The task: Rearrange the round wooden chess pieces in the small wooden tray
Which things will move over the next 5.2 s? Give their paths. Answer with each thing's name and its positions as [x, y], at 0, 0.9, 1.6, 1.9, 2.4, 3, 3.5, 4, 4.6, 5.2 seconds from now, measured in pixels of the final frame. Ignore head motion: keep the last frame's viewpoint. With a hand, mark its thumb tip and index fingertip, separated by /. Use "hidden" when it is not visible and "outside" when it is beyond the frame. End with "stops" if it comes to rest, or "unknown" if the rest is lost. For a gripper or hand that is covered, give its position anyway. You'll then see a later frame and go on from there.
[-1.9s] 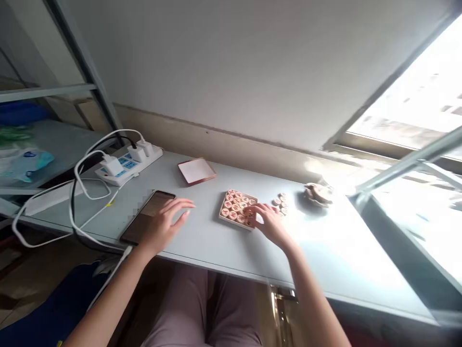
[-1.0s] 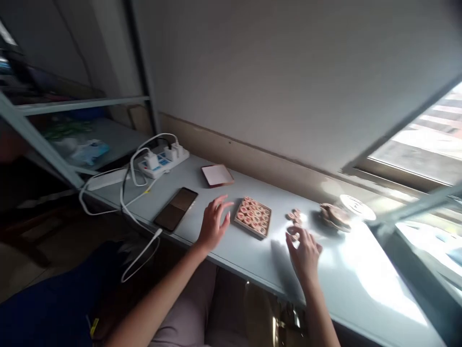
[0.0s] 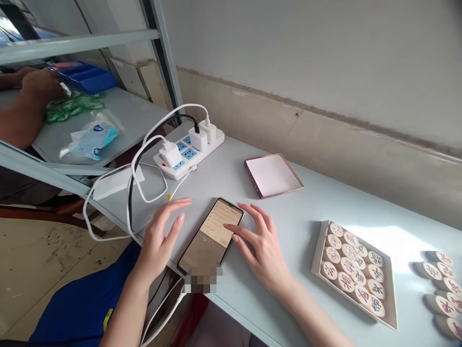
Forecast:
left hand: [180, 218]/[188, 205] [188, 213]/[195, 206] [185, 211]/[193, 209] [183, 212]/[191, 210] [186, 249]/[194, 225] [219, 290]/[227, 258] [214, 289]/[219, 258] [215, 285]/[222, 254] [213, 273]/[219, 243] [218, 284]/[227, 252]
right hand: [236, 235]/[225, 224] [234, 240]/[223, 223] [240, 232]/[230, 215] [256, 233]/[241, 219] [398, 277]/[375, 253] [392, 275]/[365, 252] [387, 274]/[365, 249] stops

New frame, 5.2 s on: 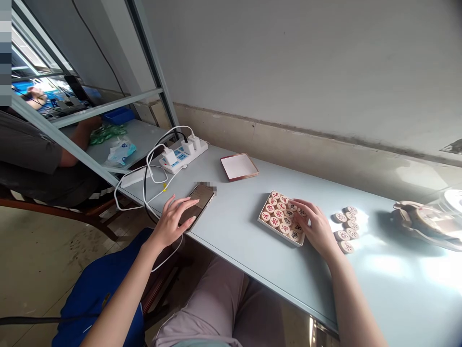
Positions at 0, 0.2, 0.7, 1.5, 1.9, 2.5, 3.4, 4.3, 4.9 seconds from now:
black smartphone: [196, 203] [196, 203] [193, 190] [190, 176] stops
left hand: [193, 216]/[199, 202] [196, 217]/[201, 203] [192, 204]/[183, 184] [269, 192]/[273, 189] [268, 194]/[274, 188] [266, 197]/[273, 192] [269, 199]/[274, 193] [271, 200]/[276, 198] [184, 182]/[187, 174]
right hand: [297, 213]/[289, 202] [297, 213]/[289, 202] [298, 213]/[290, 194] [331, 246]/[325, 226] [330, 220]/[331, 199] [291, 235]/[275, 223] [317, 214]/[303, 198] [313, 209]/[307, 207] [321, 214]/[307, 203]

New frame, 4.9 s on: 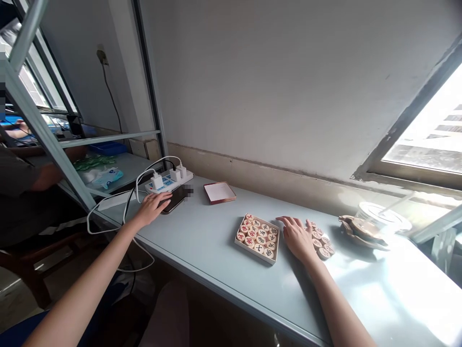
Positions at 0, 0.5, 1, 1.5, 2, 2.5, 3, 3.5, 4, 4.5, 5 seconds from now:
left hand: [169, 201]/[173, 195] [169, 199]/[170, 191] [175, 205]/[177, 193] [166, 202]/[169, 193] [171, 206]/[175, 196] [211, 201]/[213, 195] [249, 212]/[251, 217] stops
right hand: [288, 228]/[277, 220] [288, 228]/[277, 220] [285, 229]/[275, 223] [286, 227]/[275, 223] [284, 228]/[274, 225] [273, 227]/[262, 220] [259, 242]/[250, 234] [293, 233]/[288, 231] [258, 243]/[248, 237] [263, 232]/[264, 230] [297, 231]/[283, 225]

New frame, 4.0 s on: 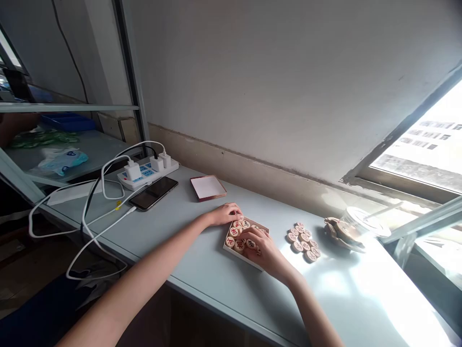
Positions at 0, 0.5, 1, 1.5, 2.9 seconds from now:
right hand: [249, 248]/[238, 242] [255, 237]/[255, 233] [287, 234]/[272, 226] [241, 223]/[233, 215] [269, 223]/[266, 217]

